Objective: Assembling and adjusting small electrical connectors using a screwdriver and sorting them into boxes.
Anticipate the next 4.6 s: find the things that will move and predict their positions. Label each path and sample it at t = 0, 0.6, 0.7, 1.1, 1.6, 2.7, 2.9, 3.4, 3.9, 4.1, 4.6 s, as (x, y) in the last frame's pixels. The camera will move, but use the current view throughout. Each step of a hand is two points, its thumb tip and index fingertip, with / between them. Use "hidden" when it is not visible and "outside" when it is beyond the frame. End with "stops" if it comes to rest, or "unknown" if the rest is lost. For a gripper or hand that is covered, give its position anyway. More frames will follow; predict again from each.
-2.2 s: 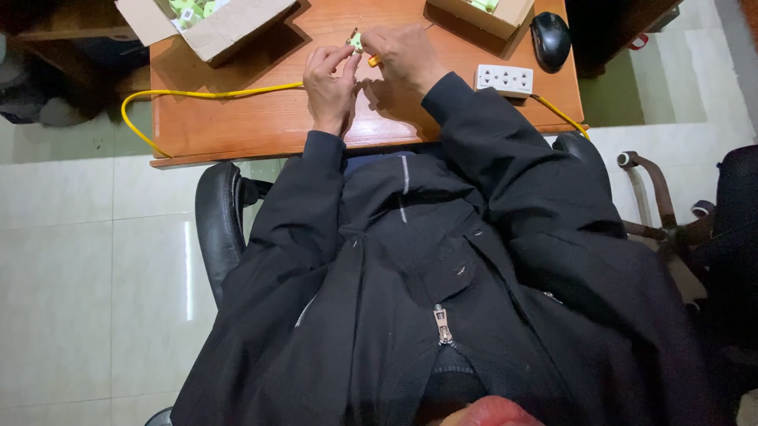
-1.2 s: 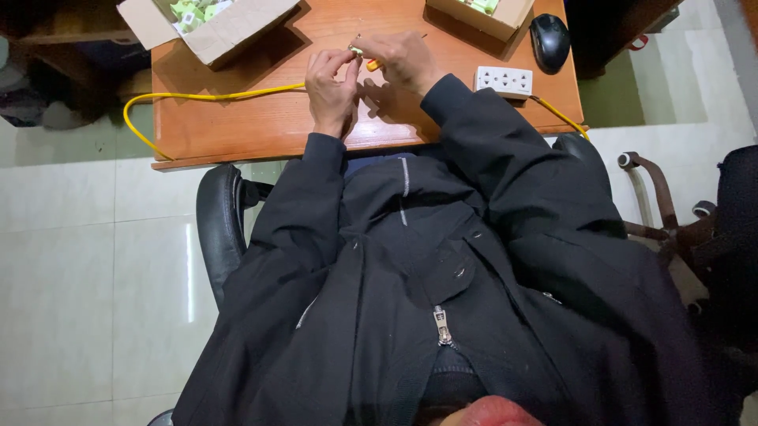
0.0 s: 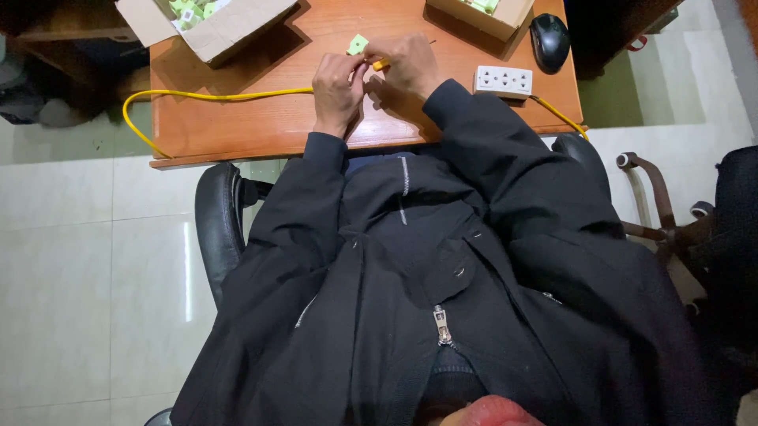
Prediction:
orange-handled screwdriver: (380, 64) (380, 34) (377, 19) (370, 43) (360, 55) (357, 58) (357, 48) (357, 45) (359, 46) (360, 46) hidden
left hand: (366, 65)/(365, 58) (367, 70)/(369, 64) (368, 68)/(366, 67) (363, 69)/(364, 70) (362, 73)/(366, 69) (362, 81)/(359, 82) (359, 81)/(356, 87) (364, 84)/(360, 84) (366, 84)/(361, 87) (359, 82)/(355, 84) (361, 80)/(359, 80)
right hand: (367, 61)/(368, 59) (369, 41)/(369, 39) (367, 26)/(373, 34) (356, 45)/(367, 39) (352, 60)/(359, 55) (350, 65)/(357, 58) (345, 64)/(363, 53) (347, 62)/(367, 52) (356, 58)/(365, 56) (349, 66)/(369, 51) (346, 59)/(366, 49)

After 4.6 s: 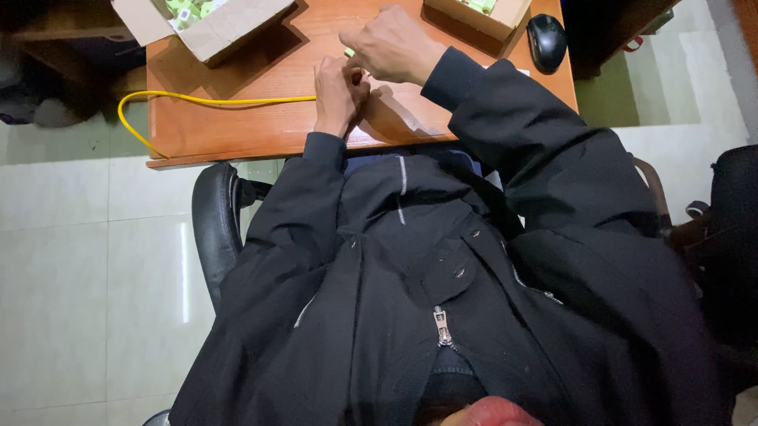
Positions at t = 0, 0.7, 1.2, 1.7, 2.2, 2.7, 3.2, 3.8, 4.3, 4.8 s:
orange-handled screwdriver: hidden hidden hidden hidden hidden hidden (354, 40) (356, 40) (374, 32) (391, 24)
left hand: (359, 80)/(358, 80) (360, 76)/(354, 81) (363, 78)/(355, 84) (360, 76)/(355, 85) (356, 80)/(359, 77) (360, 75)/(358, 80) (357, 75)/(357, 82) (359, 75)/(358, 82) (353, 74)/(359, 65) (343, 63)/(347, 52)

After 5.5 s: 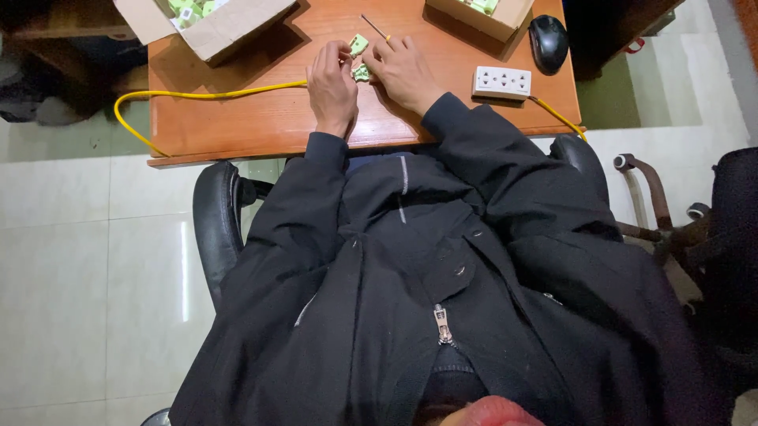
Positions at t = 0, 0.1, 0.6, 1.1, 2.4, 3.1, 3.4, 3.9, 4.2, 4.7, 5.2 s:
green plug base half: (361, 72) (362, 70) (369, 70) (364, 70) (372, 70) (374, 68) (379, 67) (377, 68) (375, 67) stops
yellow power cable: (205, 96) (206, 95) (213, 94) (215, 95) (217, 92) stops
left hand: (347, 63)/(350, 53) (349, 64)/(353, 55) (361, 69)/(365, 64) (360, 77)/(366, 62) (368, 73)/(373, 68) (362, 74)/(374, 69) (367, 71)/(375, 67) (369, 70)/(374, 68) (368, 69)/(371, 68) (367, 63)/(361, 58) (355, 46)/(353, 30)
right hand: (370, 69)/(369, 57) (367, 69)/(367, 56) (375, 56)/(375, 60) (373, 59)/(373, 64) (388, 52)/(383, 62) (386, 56)/(383, 64) (375, 53)/(378, 57) (386, 58)/(383, 67) stops

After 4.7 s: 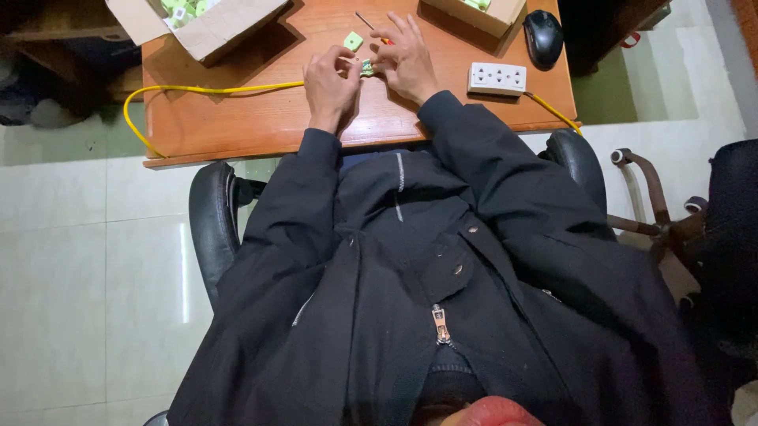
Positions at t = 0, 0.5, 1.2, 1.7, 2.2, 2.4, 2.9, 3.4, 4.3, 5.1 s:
green plug cover half: (353, 41) (352, 40) (365, 58) (368, 58) (371, 60) (372, 62) (378, 66) (358, 51) (369, 51) (381, 60)
green plug base half: (367, 69) (366, 66) (368, 66) (370, 67) (374, 66) (374, 68) (378, 69) (357, 54) (366, 52) (380, 61)
left hand: (361, 62)/(355, 57) (350, 45)/(347, 29) (363, 68)/(362, 54) (364, 71)/(365, 58) (369, 69)/(364, 63) (367, 68)/(365, 58) (374, 70)/(372, 66) (360, 61)/(360, 52) (368, 61)/(367, 47) (383, 71)/(382, 64)
right hand: (375, 58)/(378, 67) (377, 58)/(378, 67) (374, 57)/(378, 63) (379, 57)/(378, 62) (383, 50)/(376, 54) (380, 48)/(376, 50) (377, 66)/(382, 58) (374, 62)/(382, 25) (394, 62)/(397, 68) (384, 64)/(386, 67)

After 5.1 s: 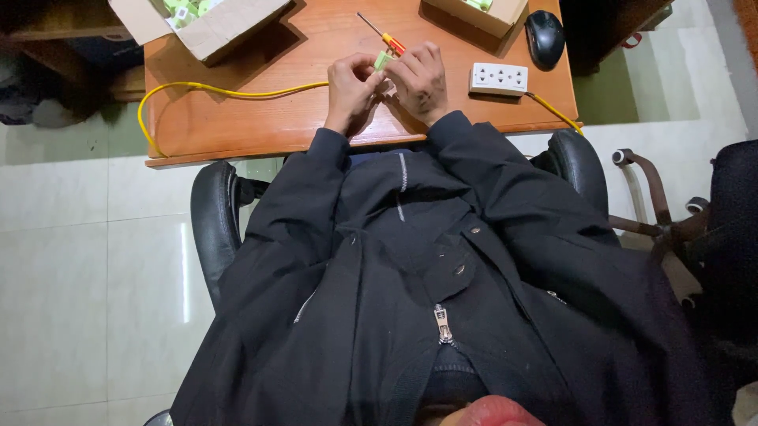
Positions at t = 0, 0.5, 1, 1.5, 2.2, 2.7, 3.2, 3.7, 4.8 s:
left hand: (384, 71)/(384, 64) (387, 71)/(385, 63) (385, 72)/(385, 64) (383, 71)/(381, 61) (382, 66)/(379, 57) (380, 67)/(378, 58) (374, 66)/(375, 51) (360, 47)/(358, 50) (374, 50)/(374, 53)
right hand: (386, 64)/(388, 67) (385, 62)/(392, 65) (387, 61)/(391, 65) (383, 57)/(389, 63) (381, 54)/(384, 60) (383, 53)/(384, 57) (380, 57)/(379, 46) stops

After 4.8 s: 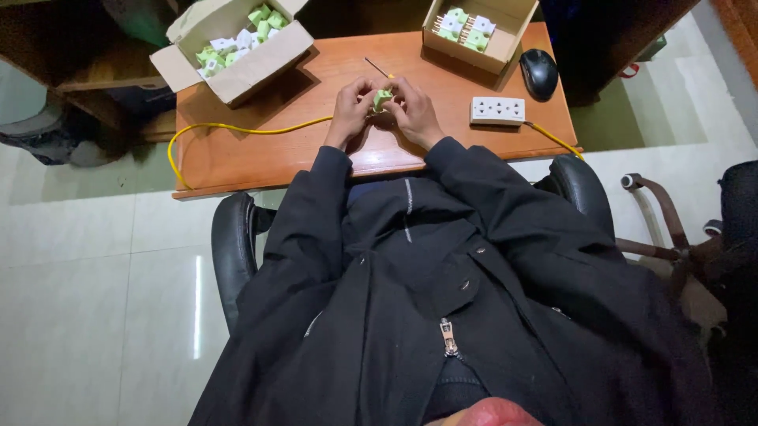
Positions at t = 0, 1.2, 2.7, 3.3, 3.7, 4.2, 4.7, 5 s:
orange-handled screwdriver: (390, 77) (390, 77) (397, 86) stops
green plug cover half: (383, 98) (376, 85) (363, 78) stops
green plug base half: (380, 101) (374, 85) (361, 79) stops
left hand: (379, 88)/(379, 90) (381, 95)/(378, 87) (370, 84)/(363, 81) stops
right hand: (379, 101)/(383, 86) (400, 87)/(408, 74) (409, 92)/(407, 84) (402, 91)/(413, 90) (402, 90)/(417, 97) (403, 91)/(414, 87) (404, 89)/(415, 79) (403, 88)/(415, 87)

